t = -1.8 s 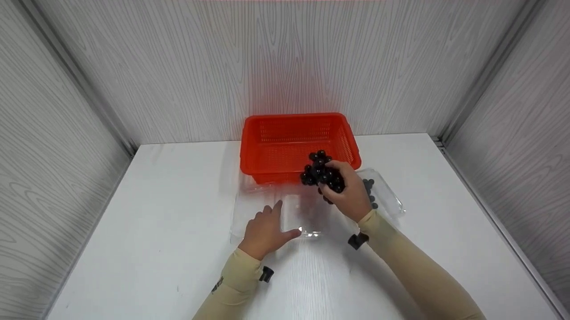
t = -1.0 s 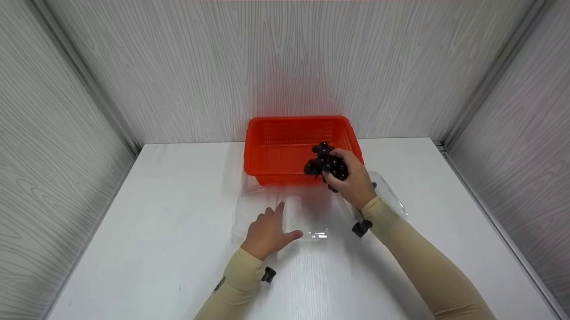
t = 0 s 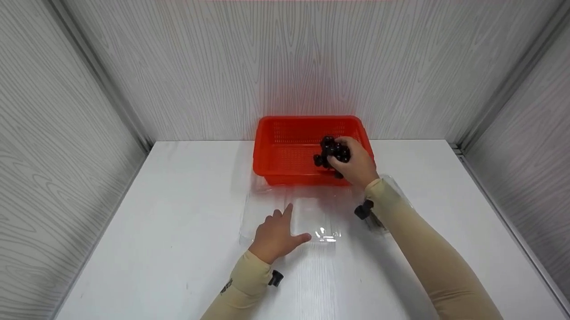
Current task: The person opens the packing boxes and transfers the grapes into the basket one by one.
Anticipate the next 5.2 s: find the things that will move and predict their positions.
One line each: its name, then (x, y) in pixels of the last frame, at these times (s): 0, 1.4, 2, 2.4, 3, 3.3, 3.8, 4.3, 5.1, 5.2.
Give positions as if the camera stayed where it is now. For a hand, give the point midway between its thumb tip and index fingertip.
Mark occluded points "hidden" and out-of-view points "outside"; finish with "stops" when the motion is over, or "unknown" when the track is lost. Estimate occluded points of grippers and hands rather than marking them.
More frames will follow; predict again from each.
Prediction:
bunch of dark grapes: (333, 155) (327, 162) (323, 161) (319, 160) (303, 160) stops
left hand: (297, 215) (298, 216) (298, 216) (298, 216) (300, 222) stops
right hand: (328, 146) (331, 177) (327, 195) (319, 187) (341, 205) (357, 202) (359, 203) (359, 203) (368, 195) (368, 196)

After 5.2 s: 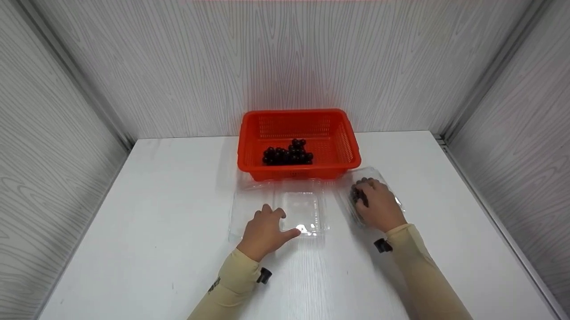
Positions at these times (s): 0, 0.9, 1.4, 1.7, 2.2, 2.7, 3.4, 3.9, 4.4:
clear plastic clamshell box: (276, 211) (276, 211) (266, 214) (254, 215) (230, 216) (220, 214) (213, 213) stops
clear plastic clamshell box: (370, 196) (366, 200) (355, 207) (342, 212) (324, 211) (316, 210) (315, 210) (313, 208) (310, 208)
bunch of dark grapes: (362, 195) (362, 201) (351, 208) (337, 215) (320, 215) (311, 212) (308, 206) stops
left hand: (289, 221) (286, 222) (275, 225) (266, 225) (242, 225) (229, 222) (268, 201) (307, 213) (315, 216)
right hand: (354, 189) (349, 193) (341, 198) (328, 205) (311, 204) (301, 200) (334, 203) (329, 204) (324, 211)

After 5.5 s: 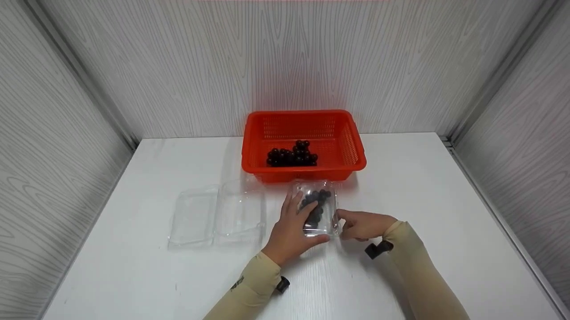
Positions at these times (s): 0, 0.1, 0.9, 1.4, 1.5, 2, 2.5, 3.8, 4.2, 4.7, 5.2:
left hand: (318, 215) (318, 215) (307, 207) (306, 208) (306, 208) (307, 208) (306, 208) (306, 208) (307, 208) (307, 209) (313, 215)

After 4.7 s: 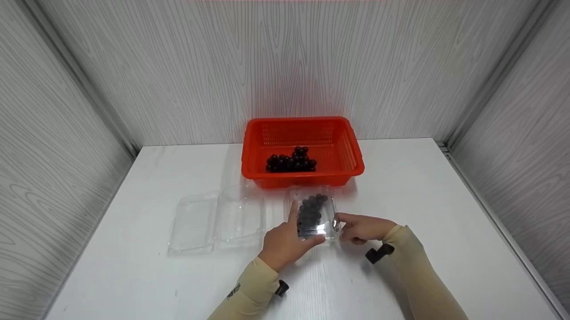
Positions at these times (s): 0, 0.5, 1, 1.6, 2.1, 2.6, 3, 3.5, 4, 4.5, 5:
left hand: (306, 214) (313, 220) (312, 221) (312, 220) (310, 219) (309, 219) (312, 219) (321, 215) (325, 216) unknown

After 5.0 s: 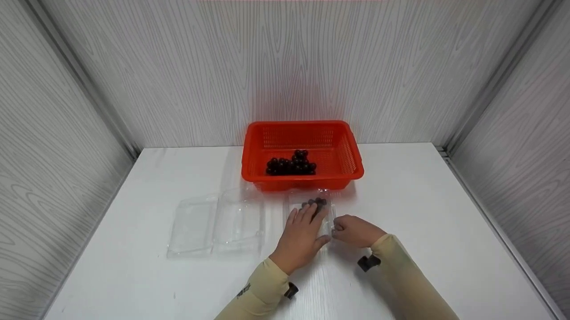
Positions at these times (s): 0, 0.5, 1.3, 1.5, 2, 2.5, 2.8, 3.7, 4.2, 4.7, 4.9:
left hand: (324, 218) (324, 217) (322, 213) (321, 213) (320, 211) (318, 209) (317, 204) (321, 216) (323, 218) (333, 220) (337, 220)

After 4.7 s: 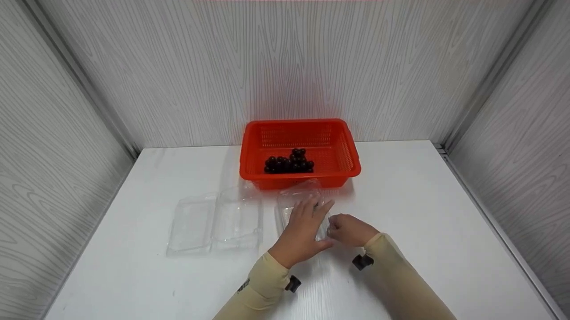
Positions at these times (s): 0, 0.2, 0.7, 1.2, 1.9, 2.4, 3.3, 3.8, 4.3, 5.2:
clear plastic clamshell box: (303, 214) (303, 214) (300, 217) (297, 220) (289, 221) stops
bunch of dark grapes: (306, 216) (306, 216) (306, 216) (306, 216) (306, 216) (306, 216) (306, 216) (306, 216) (300, 228) (302, 225)
left hand: (330, 216) (334, 217) (324, 219) (281, 214) (246, 221) (241, 227) (245, 215) (270, 214) (282, 229) (290, 230)
right hand: (326, 228) (326, 228) (325, 229) (331, 230) (332, 229) (331, 229) (332, 228) (315, 212) (299, 210) (293, 223)

